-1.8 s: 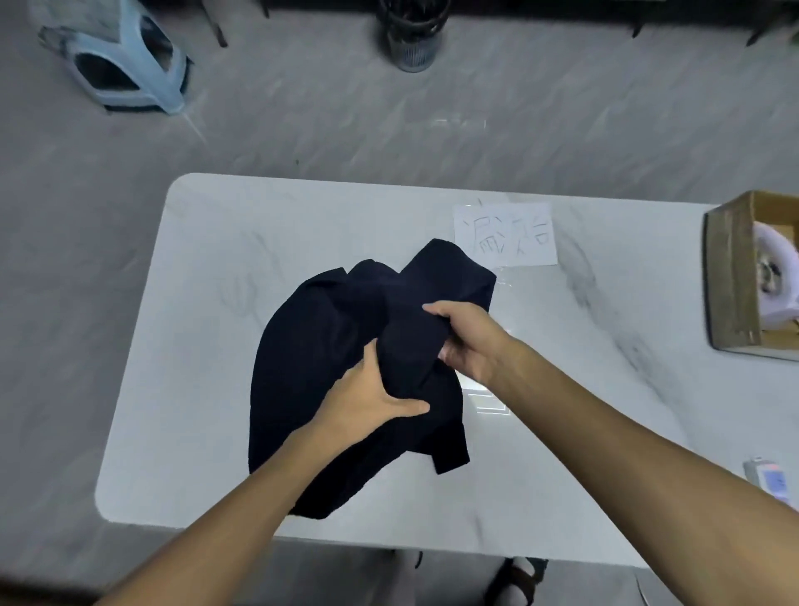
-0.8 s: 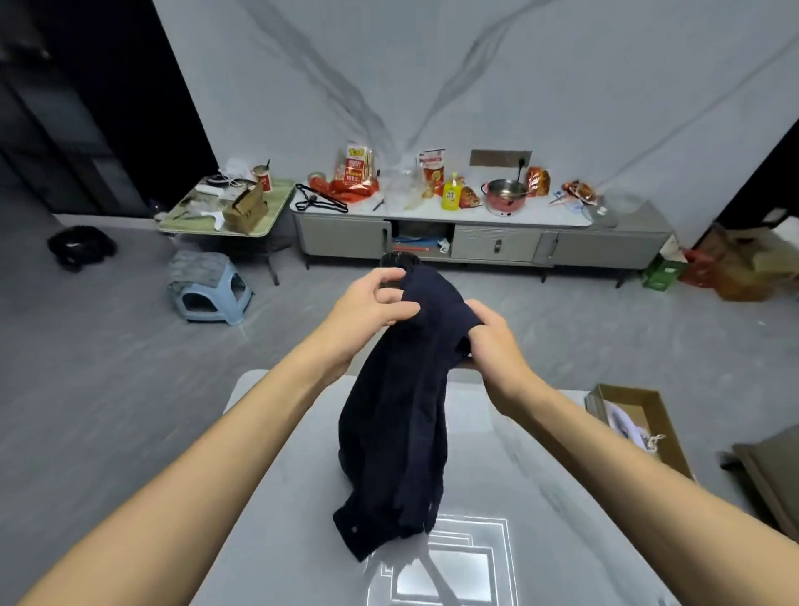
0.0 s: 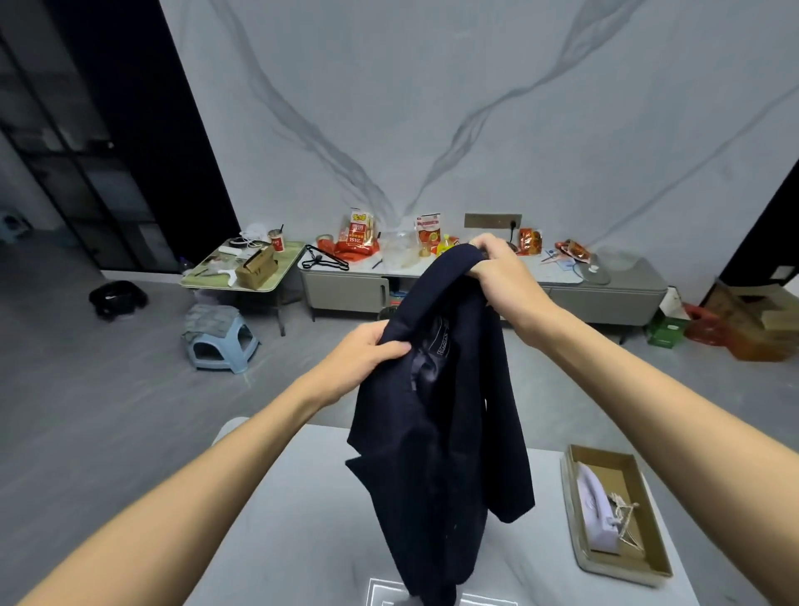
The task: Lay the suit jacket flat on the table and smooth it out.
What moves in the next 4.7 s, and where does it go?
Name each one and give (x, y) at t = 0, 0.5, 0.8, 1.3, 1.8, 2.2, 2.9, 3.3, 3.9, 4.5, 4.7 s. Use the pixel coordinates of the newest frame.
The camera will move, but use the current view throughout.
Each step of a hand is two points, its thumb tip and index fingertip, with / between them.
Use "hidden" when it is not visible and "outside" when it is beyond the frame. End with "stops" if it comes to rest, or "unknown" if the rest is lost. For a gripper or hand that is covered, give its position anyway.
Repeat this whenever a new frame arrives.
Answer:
navy suit jacket: (439, 419) (425, 431) (432, 403) (466, 384) (395, 452) (387, 413) (487, 446) (404, 547) (379, 564) (381, 553) (381, 558)
left hand: (407, 348)/(415, 351) (429, 331)/(431, 339) (415, 374)/(423, 373) (403, 371)/(405, 374) (418, 321)/(434, 278) (351, 290)/(334, 292) (437, 388)/(443, 391) (327, 517)/(336, 524) (307, 517)/(291, 497) (318, 476)/(306, 460) (323, 531)/(334, 504)
right hand: (466, 266)/(459, 263) (495, 263)/(480, 254) (480, 262)/(468, 250) (522, 242)/(513, 228) (542, 297)/(537, 295) (491, 279)/(486, 269) (506, 315)/(514, 305) (366, 435)/(370, 424) (389, 497)/(398, 470) (404, 454)/(404, 436) (395, 555)/(397, 524)

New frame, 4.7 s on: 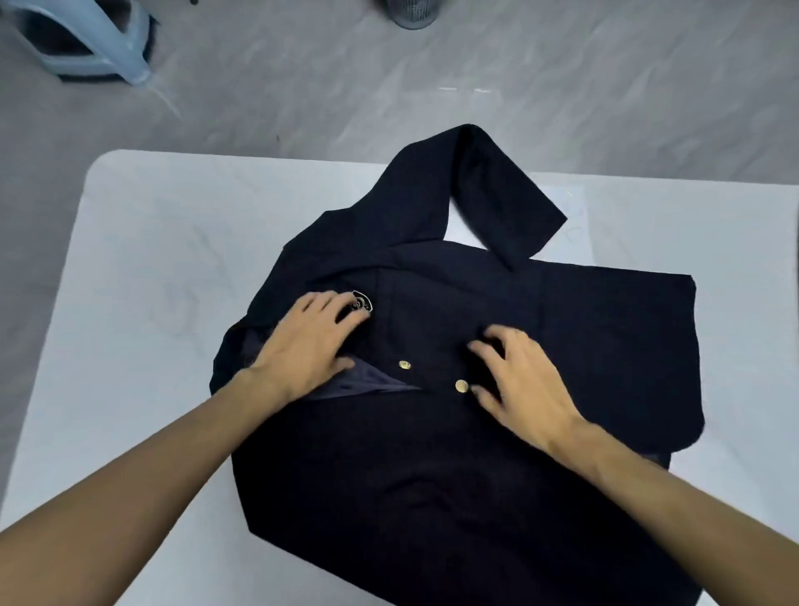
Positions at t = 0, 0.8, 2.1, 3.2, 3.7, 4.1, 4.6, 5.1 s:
navy suit jacket: (462, 400) (467, 415) (488, 429) (477, 406) (480, 427) (479, 419) (498, 434) (500, 431)
left hand: (341, 356)/(352, 311) (467, 345)/(451, 291) (348, 435)/(339, 442) (421, 534)/(421, 492) (356, 522)/(344, 531) (365, 509)/(360, 514) (342, 585)/(323, 582) (305, 559)/(271, 561)
right hand: (487, 392)/(487, 343) (658, 307)/(689, 296) (615, 487)/(632, 493) outside/(625, 555) outside (640, 560)/(659, 579) (740, 572)/(771, 551) (521, 568)/(511, 547)

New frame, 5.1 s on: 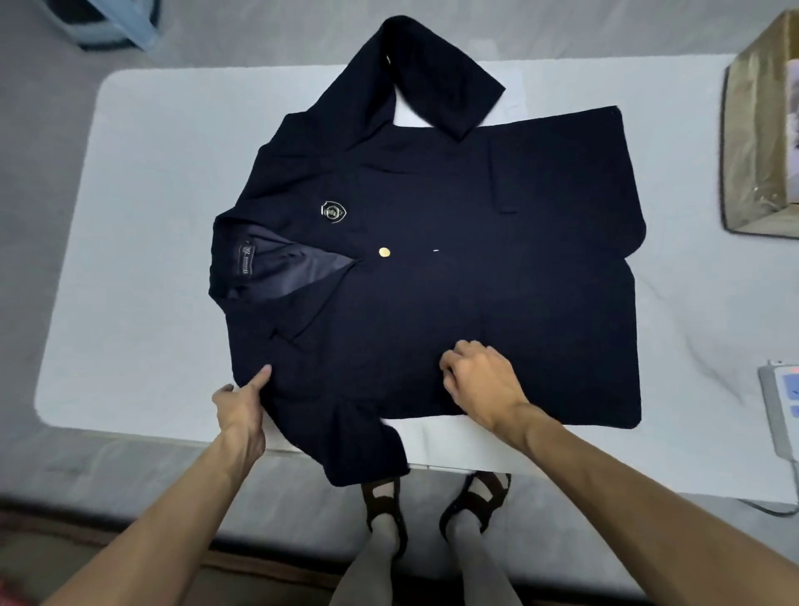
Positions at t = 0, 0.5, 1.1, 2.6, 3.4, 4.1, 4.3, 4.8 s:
navy suit jacket: (431, 265) (431, 254) (417, 256) (472, 279) (469, 268) (474, 277) (473, 270) (467, 265)
left hand: (269, 365)/(247, 379) (219, 296)/(225, 302) (263, 240)/(253, 212) (333, 255)/(307, 221) (388, 259)/(345, 182) (320, 230)/(277, 204) (288, 239)/(242, 226) (283, 328)/(275, 332)
right hand: (444, 364)/(440, 357) (275, 302)/(283, 285) (277, 242)/(272, 216) (378, 252)/(373, 221) (497, 69)/(504, 55) (345, 189)/(329, 159) (344, 243)/(328, 217) (327, 390)/(304, 353)

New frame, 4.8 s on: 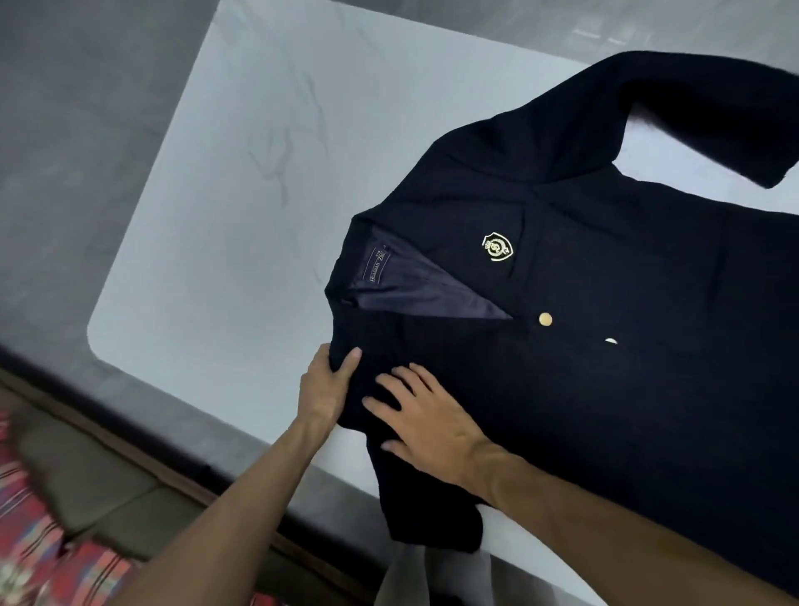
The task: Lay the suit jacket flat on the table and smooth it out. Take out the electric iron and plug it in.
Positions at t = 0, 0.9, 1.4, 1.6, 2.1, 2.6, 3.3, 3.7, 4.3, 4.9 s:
left hand: (361, 353)/(350, 351) (513, 422)/(517, 352) (681, 451)/(694, 359) (682, 453)/(702, 358) outside outside outside outside outside outside
right hand: (390, 440)/(376, 388) (728, 478)/(776, 465) outside outside outside outside outside outside outside outside

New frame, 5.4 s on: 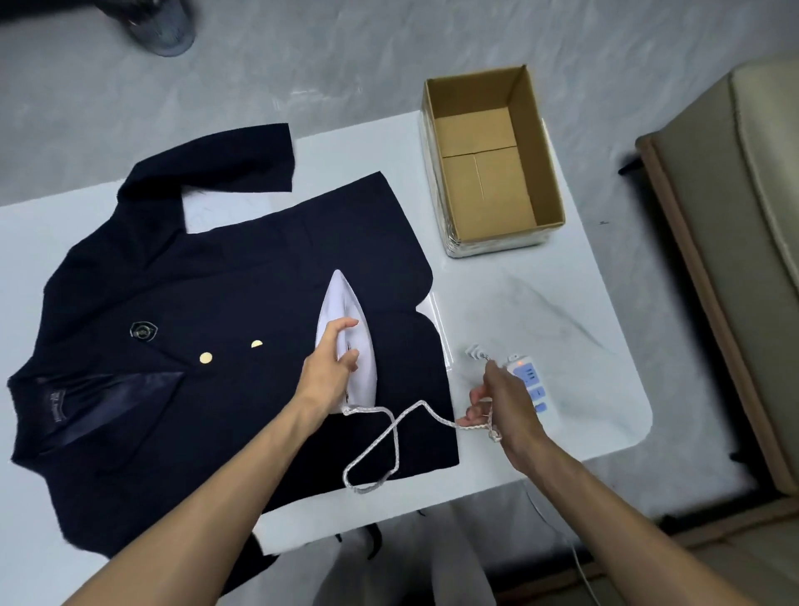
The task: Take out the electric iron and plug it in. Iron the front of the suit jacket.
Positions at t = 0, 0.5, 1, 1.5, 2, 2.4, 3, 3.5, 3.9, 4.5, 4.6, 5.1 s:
left hand: (351, 347)/(358, 322) (458, 398)/(454, 382) (525, 474)/(501, 493) (534, 442)/(522, 446) (507, 430)/(497, 449) (502, 386)/(511, 359) (513, 383)/(532, 362) (514, 385)/(532, 362) (511, 386)/(534, 362) (466, 332)/(475, 322) (419, 316)/(432, 311) (266, 397)/(244, 354)
right hand: (488, 367)/(475, 383) (487, 392)/(477, 384) (561, 397)/(557, 416) (611, 395)/(610, 396) (600, 402)/(589, 408) (556, 410)/(557, 410) (540, 403)/(550, 405) (542, 397)/(550, 396) (537, 392)/(545, 386) (513, 368)/(517, 356) (475, 358)/(467, 352) (322, 352)/(343, 337)

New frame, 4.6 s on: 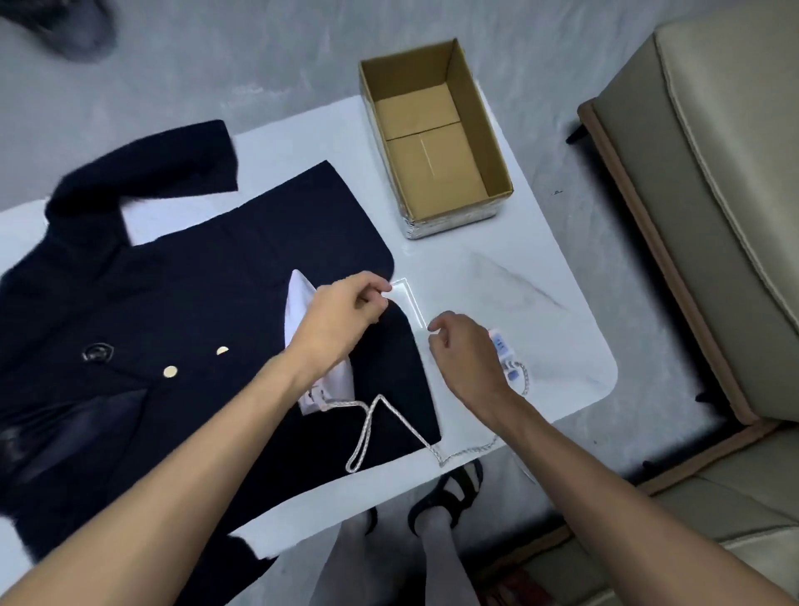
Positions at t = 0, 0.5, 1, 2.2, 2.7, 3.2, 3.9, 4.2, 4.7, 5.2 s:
lavender electric iron with cord: (312, 344) (303, 344) (301, 385) (260, 429) (132, 524) (142, 505) (139, 468) (83, 517) (123, 475) (99, 471)
left hand: (376, 299)/(389, 292) (235, 403)/(207, 363) (256, 440)/(218, 376) (129, 533)/(104, 503) (106, 557)/(48, 506) (61, 543)/(30, 508) (86, 557)/(8, 509) (54, 537)/(3, 490) (44, 517)/outside outside
right hand: (438, 333)/(430, 329) (286, 349)/(306, 331) (277, 384)/(297, 365) (252, 412)/(269, 429) (80, 525)/(102, 494) (90, 503)/(113, 471) (85, 472)/(121, 457) (37, 529)/(72, 510) (69, 465)/(104, 467) (50, 449)/(67, 467)

